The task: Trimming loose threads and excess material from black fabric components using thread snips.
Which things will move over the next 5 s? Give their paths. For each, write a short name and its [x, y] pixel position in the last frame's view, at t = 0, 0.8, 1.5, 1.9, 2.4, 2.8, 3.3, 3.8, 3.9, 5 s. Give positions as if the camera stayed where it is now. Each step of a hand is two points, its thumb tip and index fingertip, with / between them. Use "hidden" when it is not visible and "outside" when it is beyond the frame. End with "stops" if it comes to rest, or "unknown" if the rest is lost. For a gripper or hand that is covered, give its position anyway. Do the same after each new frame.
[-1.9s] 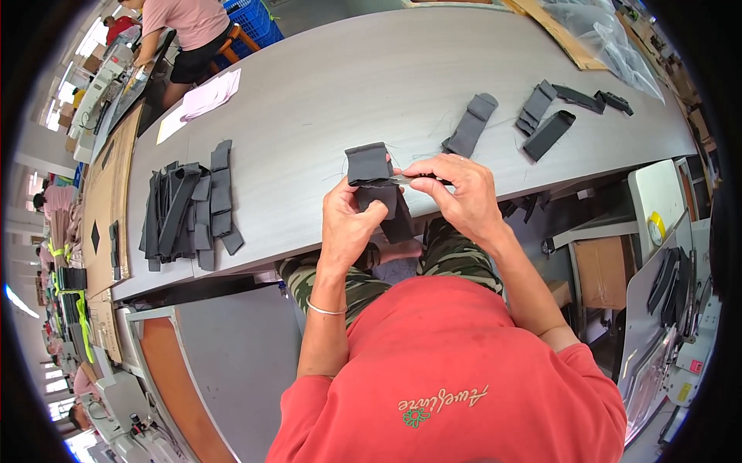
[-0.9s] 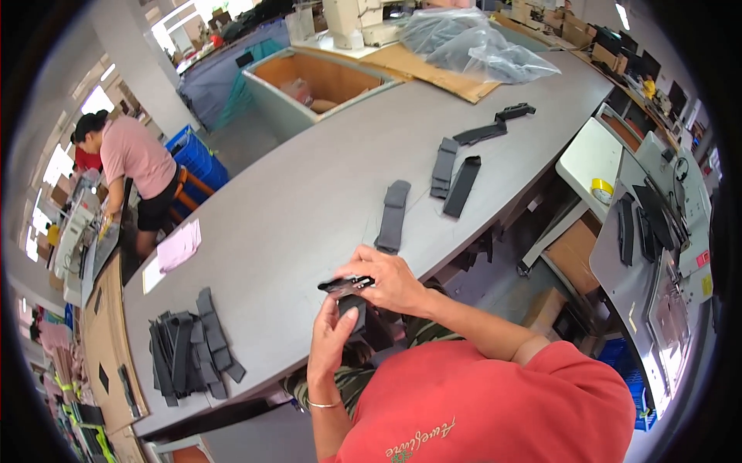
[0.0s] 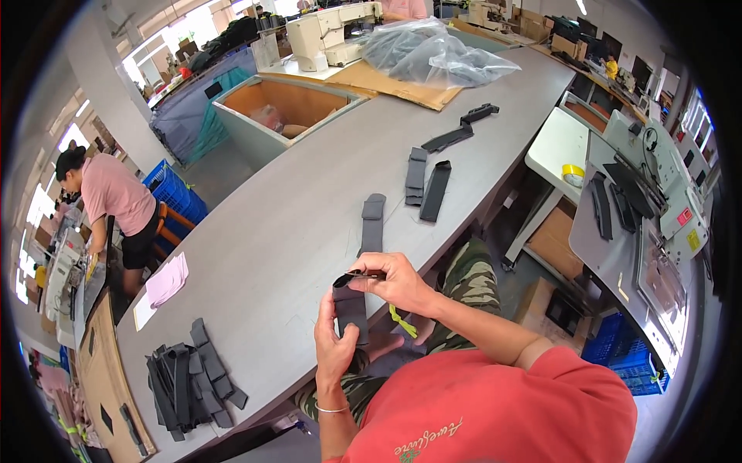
thread snips with yellow cord: [366, 275] [335, 261] [351, 260] [346, 251] [336, 259] [337, 264] [337, 277] [347, 270] [347, 272] [360, 280]
black fabric strap piece: [350, 308] [329, 298] [315, 277] [320, 288] [322, 289] [329, 297] [336, 305] [339, 308] [337, 308] [319, 298]
left hand: [349, 325]/[344, 292] [313, 286]/[317, 282] [299, 270]/[302, 262] [303, 281]/[305, 273] [307, 282]/[309, 274] [313, 289]/[315, 281] [322, 297]/[327, 290] [328, 301]/[333, 298] [325, 299]/[331, 298] [338, 314]/[319, 305]
right hand: [351, 286]/[348, 281] [321, 272]/[314, 261] [340, 273]/[327, 268] [345, 258]/[335, 246] [339, 261]/[330, 253] [338, 269]/[328, 261] [344, 275]/[329, 272] [351, 273]/[342, 270] [351, 274]/[344, 271] [365, 283]/[353, 279]

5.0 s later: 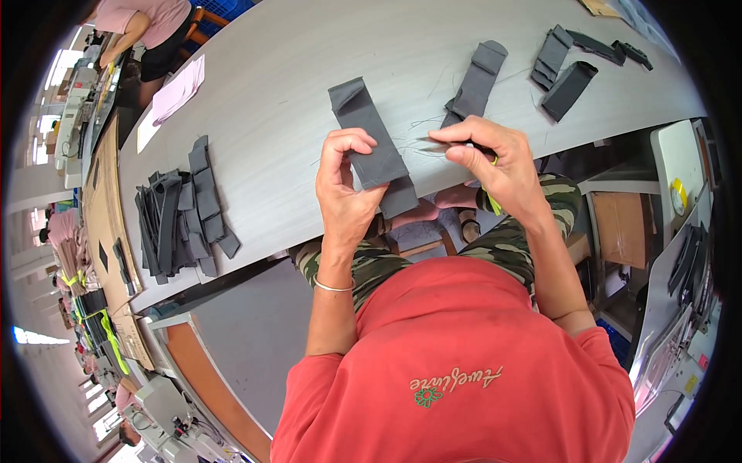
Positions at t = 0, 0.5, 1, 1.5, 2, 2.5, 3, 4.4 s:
thread snips with yellow cord: [446, 145] [432, 160] [431, 158] [429, 162] [413, 172] [429, 155] [415, 168] [430, 137]
black fabric strap piece: [373, 145] [375, 141] [378, 143] [379, 144] [380, 142] [391, 139] [365, 144] [384, 139]
left hand: [391, 175]/[371, 156] [392, 169]/[371, 154] [391, 172]/[372, 155] [392, 172]/[374, 152] [401, 170]/[380, 155] [399, 173]/[372, 130] [368, 157]/[348, 154] [387, 164]/[383, 145]
right hand: [452, 153]/[437, 139] [441, 165]/[432, 156] [442, 164]/[431, 154] [438, 166]/[432, 157] [422, 176]/[423, 167] [405, 168]/[401, 150] [396, 169]/[399, 161] [428, 142]/[424, 132]

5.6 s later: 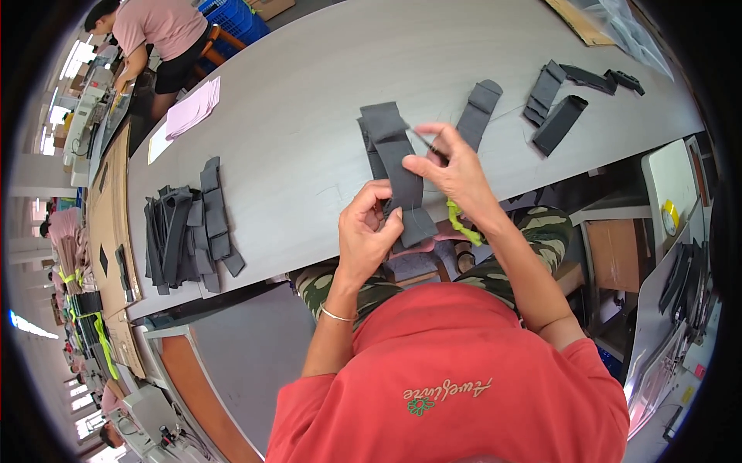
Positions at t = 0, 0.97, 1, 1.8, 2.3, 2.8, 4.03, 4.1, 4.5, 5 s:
thread snips with yellow cord: [429, 146] [425, 162] [424, 163] [434, 193] [423, 198] [425, 199] [418, 195] [418, 195] [414, 177] [415, 179]
black fabric strap piece: [397, 168] [395, 180] [393, 179] [402, 183] [401, 182] [401, 180] [398, 177] stops
left hand: [397, 211]/[396, 195] [388, 174]/[388, 156] [391, 174]/[388, 157] [402, 178]/[391, 173] [404, 181]/[391, 174] [404, 181]/[391, 175] [393, 189]/[389, 174] stops
right hand: [409, 153]/[415, 151] [407, 176]/[398, 162] [406, 178]/[396, 163] [442, 198]/[440, 188] [433, 201]/[433, 196] [432, 201]/[434, 196] [432, 196]/[419, 190] [430, 197]/[417, 191] stops

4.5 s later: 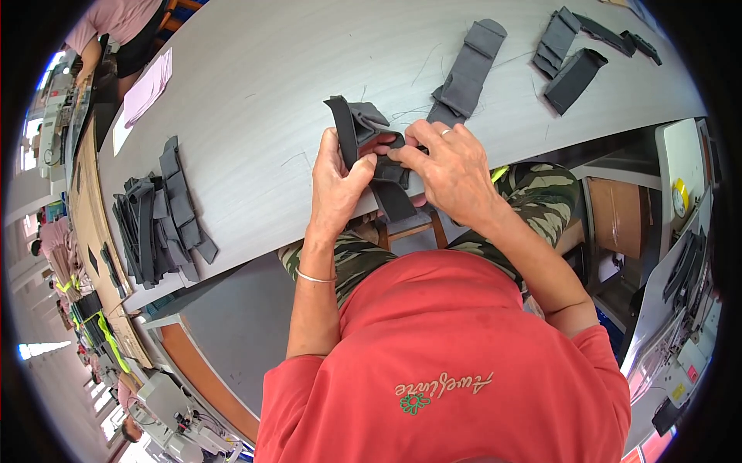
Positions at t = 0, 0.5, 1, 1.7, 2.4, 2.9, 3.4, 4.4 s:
thread snips with yellow cord: [397, 135] [398, 137] [392, 154] [402, 168] [427, 123] [430, 122] [439, 158] [449, 101]
black fabric strap piece: [369, 148] [368, 147] [368, 147] [363, 162] [202, 181] [138, 219] [139, 231] [139, 231]
black fabric strap piece: [468, 73] [468, 73] [468, 73] [468, 73] [468, 73] [483, 57] [473, 85] [347, 161]
left hand: [369, 155]/[366, 130] [368, 153]/[365, 131] [369, 156]/[360, 134] [376, 179]/[353, 148] [229, 180]/[209, 144] [151, 202]/[135, 196] [387, 112]/[413, 117] [346, 147]/[360, 134]
right hand: [416, 161]/[400, 154] [413, 161]/[401, 156] [406, 162]/[400, 149] [419, 186]/[387, 177] [437, 130]/[421, 101] [441, 132]/[437, 105] [443, 155]/[429, 149] [438, 106]/[434, 92]

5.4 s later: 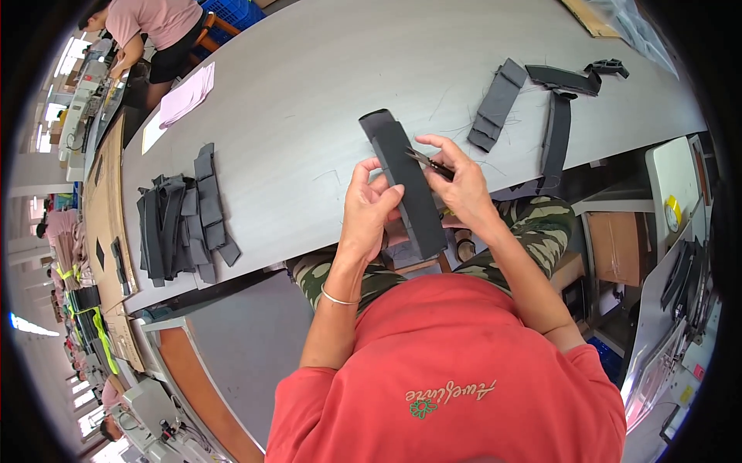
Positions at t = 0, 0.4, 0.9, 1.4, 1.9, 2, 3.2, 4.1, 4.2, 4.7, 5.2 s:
thread snips with yellow cord: [432, 164] [427, 165] [457, 166] [435, 208] [439, 140] [445, 147] [451, 159] [416, 159] [416, 159] [416, 164] [430, 160]
black fabric strap piece: [403, 183] [403, 186] [396, 187] [390, 186] [414, 210] [412, 218] [377, 143] [370, 156] stops
left hand: [405, 187]/[390, 162] [397, 187]/[380, 156] [391, 188]/[368, 151] [384, 185]/[364, 148] [407, 206]/[402, 168] [403, 201]/[399, 163] [384, 169]/[390, 141] [389, 180]/[388, 147] [390, 181]/[391, 149] [398, 186]/[394, 150] [396, 182]/[392, 150]
right hand: [424, 173]/[423, 142] [435, 171]/[426, 155] [456, 164]/[445, 152] [446, 206]/[440, 199] [430, 149]/[430, 125] [428, 151]/[427, 140] [421, 172]/[416, 168] [419, 161]/[410, 149] [419, 160]/[410, 150] [422, 165]/[413, 156] [429, 164]/[421, 154]

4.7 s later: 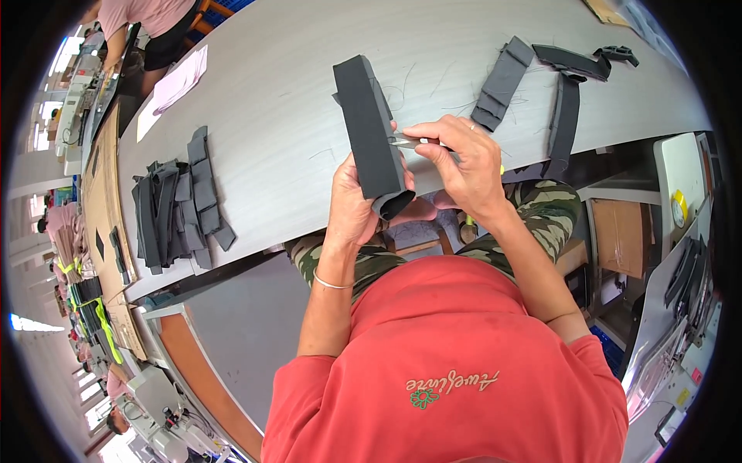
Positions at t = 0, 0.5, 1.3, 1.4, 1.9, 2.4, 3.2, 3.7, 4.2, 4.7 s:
thread snips with yellow cord: [417, 141] [432, 137] [415, 165] [405, 178] [409, 171] [482, 103] [426, 157] [429, 146] [420, 161] [430, 156]
black fabric strap piece: [372, 134] [371, 132] [366, 129] [366, 128] [368, 135] [418, 168] [394, 154] [398, 158] [388, 179] [392, 117]
left hand: [398, 164]/[393, 127] [395, 159]/[392, 126] [393, 161]/[385, 131] [394, 161]/[387, 133] [392, 161]/[384, 150] [398, 193]/[396, 179] [383, 158]/[383, 146] [387, 163]/[384, 150] [398, 182]/[388, 168] [398, 179]/[395, 174]
right hand: [423, 142]/[414, 133] [431, 142]/[423, 131] [419, 167]/[411, 156] [412, 180]/[404, 167] [403, 184]/[391, 147] [455, 112]/[441, 119] [436, 161]/[424, 146] [433, 153]/[428, 140] [420, 164]/[413, 151] [413, 161]/[411, 159]

